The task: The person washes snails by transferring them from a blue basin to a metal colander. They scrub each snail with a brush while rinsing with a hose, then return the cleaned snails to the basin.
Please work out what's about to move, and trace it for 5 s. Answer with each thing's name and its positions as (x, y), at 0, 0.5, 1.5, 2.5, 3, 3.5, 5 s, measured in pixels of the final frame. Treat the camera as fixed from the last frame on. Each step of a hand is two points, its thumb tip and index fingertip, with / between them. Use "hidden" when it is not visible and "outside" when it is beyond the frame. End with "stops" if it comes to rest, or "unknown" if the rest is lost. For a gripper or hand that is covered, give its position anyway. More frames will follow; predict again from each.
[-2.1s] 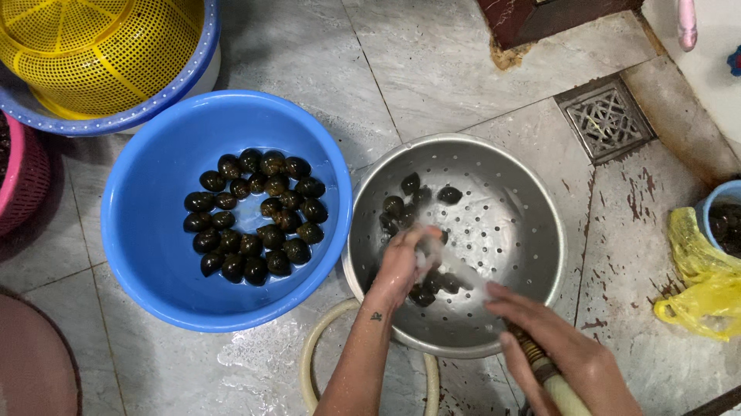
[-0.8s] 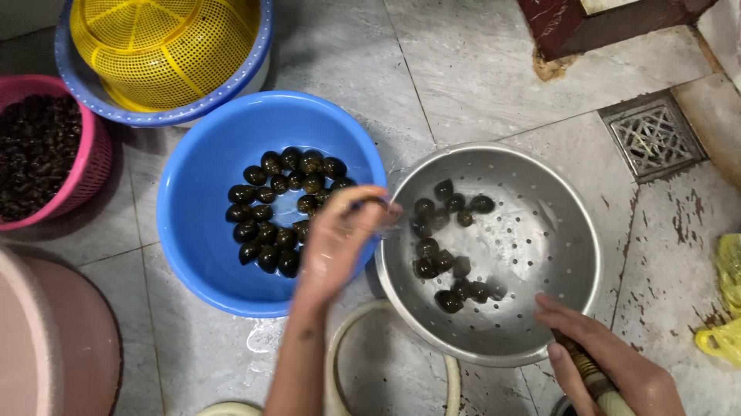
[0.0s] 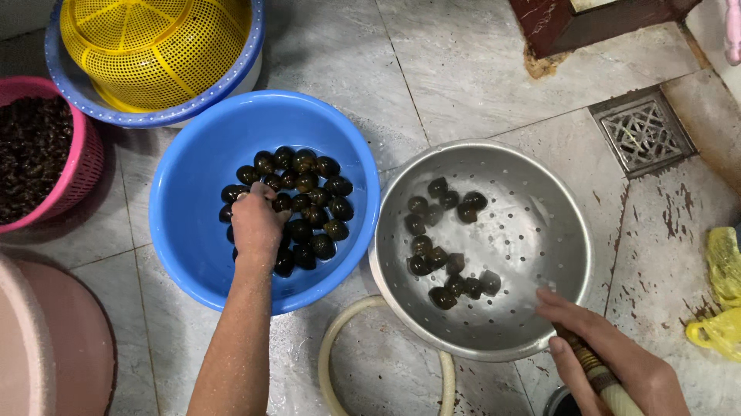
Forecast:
cream hose with brass nozzle: (600, 377) (617, 356) (558, 376) (540, 383) (564, 374) (552, 377) (548, 379)
dark round snail: (265, 201) (271, 200) (288, 197) stops
dark round snail: hidden hidden (432, 228) (433, 244) (435, 249) (427, 242) (429, 239)
left hand: (285, 216)/(271, 198) (303, 190)/(290, 171) (440, 228)/(437, 218) (442, 240)/(454, 236) (439, 238)/(447, 229) (445, 236)/(454, 230) (431, 220)/(443, 237)
right hand: (551, 340)/(531, 312) (573, 326)/(557, 298) (511, 338)/(492, 307) (500, 351)/(481, 317) (521, 337)/(501, 303) (511, 345)/(495, 311) (508, 345)/(489, 315)

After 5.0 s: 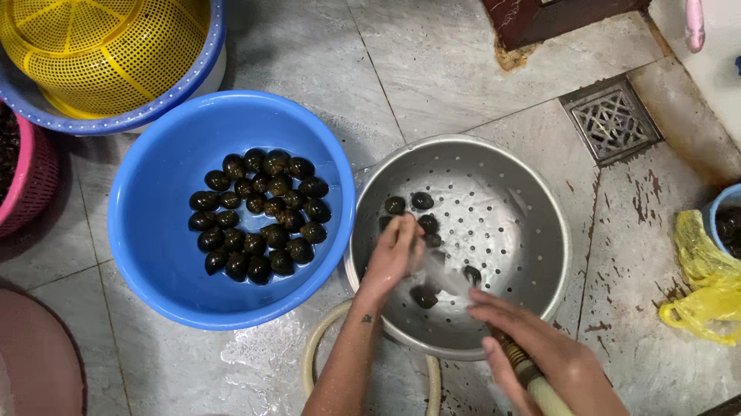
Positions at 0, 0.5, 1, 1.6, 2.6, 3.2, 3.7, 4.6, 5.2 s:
cream hose with brass nozzle: (528, 374) (547, 367) (532, 375) (542, 369) (530, 376) (533, 374) (601, 336) (610, 340) (570, 334)
dark round snail: (408, 237) (423, 252) (406, 236) (403, 241) (411, 243) (405, 240) (255, 200) (242, 219) (247, 215)
left hand: (409, 217)/(422, 234) (430, 230)/(447, 250) (421, 232)/(428, 226) (423, 230)/(424, 231) (409, 219)/(430, 233) (417, 220)/(428, 248) (267, 197)/(278, 193) (249, 233)/(251, 215) (258, 221)/(251, 209)
right hand: (487, 342)/(467, 313) (503, 332)/(483, 298) (492, 343)/(469, 311) (498, 334)/(480, 298) (488, 345)/(467, 313) (491, 344)/(472, 316) (555, 308)/(534, 277) (557, 306)/(538, 277) (532, 317)/(517, 291)

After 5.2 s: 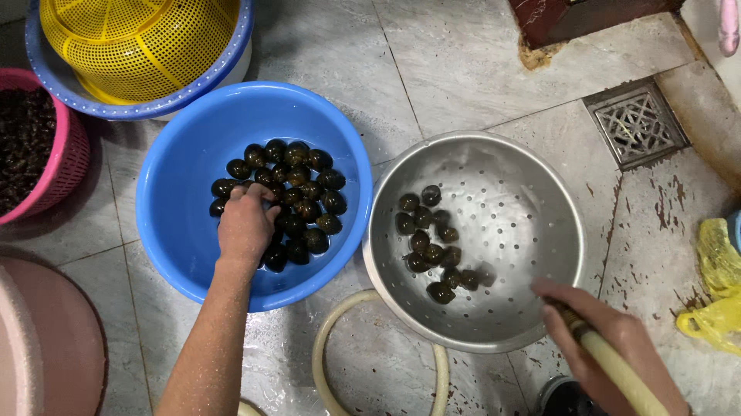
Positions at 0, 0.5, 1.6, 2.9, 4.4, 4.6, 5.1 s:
cream hose with brass nozzle: (585, 335) (605, 333) (540, 374) (566, 361) (547, 372) (559, 363) (546, 373)
dark round snail: (266, 203) (267, 206) (280, 209) stops
dark round snail: hidden hidden (434, 209) (424, 234) (420, 229) (414, 232) (413, 231)
left hand: (276, 211)/(269, 198) (277, 217)/(269, 206) (425, 243)/(442, 215) (437, 230)/(445, 229) (432, 228)/(438, 219) (428, 223)/(440, 228) (436, 223)/(443, 226)
right hand: (546, 316)/(532, 290) (560, 307)/(543, 282) (500, 345)/(480, 314) (521, 326)/(502, 297) (504, 339)/(486, 311) (511, 327)/(491, 296) (504, 347)/(485, 306)

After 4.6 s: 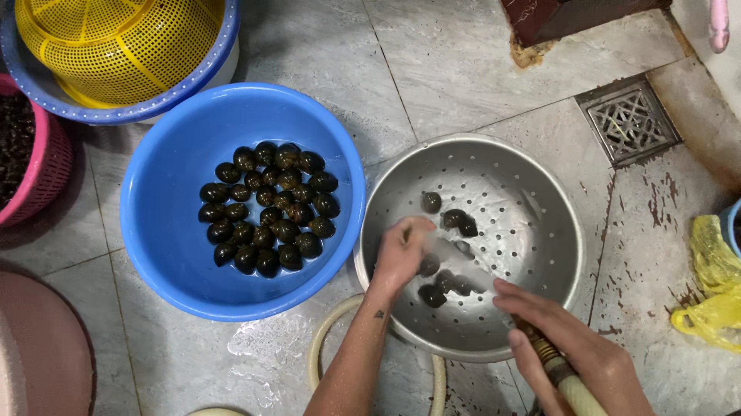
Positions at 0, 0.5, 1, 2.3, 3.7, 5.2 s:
cream hose with brass nozzle: (558, 371) (545, 381) (551, 375) (551, 374) (541, 380) (542, 377)
left hand: (423, 225)/(435, 230) (431, 225)/(438, 228) (427, 223)/(434, 224) (436, 233)/(425, 234) (398, 207)/(432, 229) (411, 217)/(435, 218)
right hand: (509, 334)/(488, 302) (502, 354)/(482, 312) (503, 349)/(488, 308) (505, 342)/(487, 313) (498, 347)/(479, 316) (498, 345)/(481, 313)

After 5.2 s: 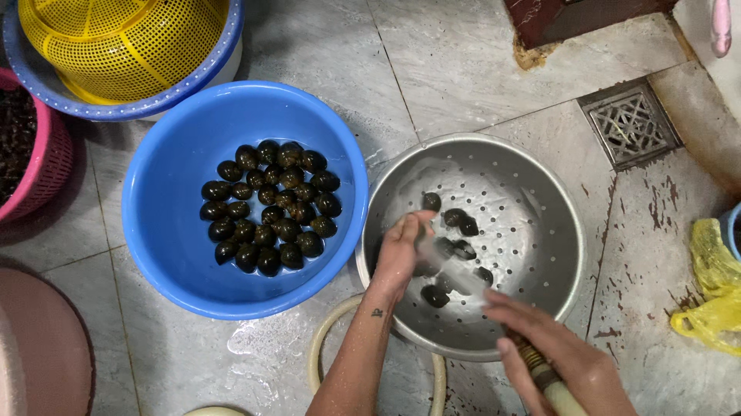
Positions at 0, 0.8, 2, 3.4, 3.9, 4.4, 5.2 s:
cream hose with brass nozzle: (544, 377) (550, 373) (546, 375) (564, 367) (606, 352) (616, 356) (589, 338)
dark round snail: (419, 232) (414, 232) (421, 234) (417, 236) (377, 208) (250, 207) (238, 204)
left hand: (413, 217)/(436, 218) (420, 213)/(433, 219) (423, 217)/(443, 222) (442, 242)/(444, 230) (372, 212)/(373, 180) (264, 216)/(257, 197) (260, 203)/(255, 198)
right hand: (500, 345)/(484, 313) (503, 336)/(486, 305) (502, 341)/(485, 313) (517, 334)/(496, 304) (557, 319)/(535, 290) (566, 320)/(545, 291) (554, 317)/(541, 289)

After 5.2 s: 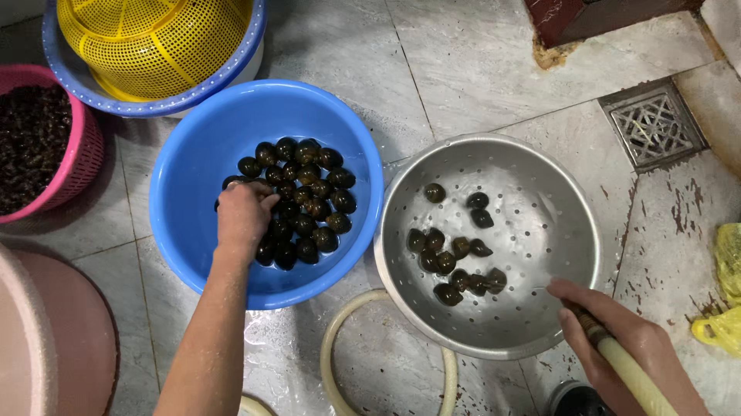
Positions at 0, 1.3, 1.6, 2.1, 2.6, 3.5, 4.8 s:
cream hose with brass nozzle: (601, 339) (619, 360) (599, 383) (607, 377) (599, 342) (624, 304) (633, 326)
left hand: (276, 198)/(271, 193) (473, 271)/(471, 229) (484, 316)/(466, 288) (482, 247)/(464, 238) (458, 254)/(473, 246) (400, 311)/(423, 262) (486, 213)/(490, 221)
right hand: (565, 317)/(553, 289) (574, 328)/(556, 293) (556, 352)/(536, 316) (560, 349)/(544, 312) (558, 319)/(539, 289) (587, 282)/(566, 259) (592, 301)/(575, 273)

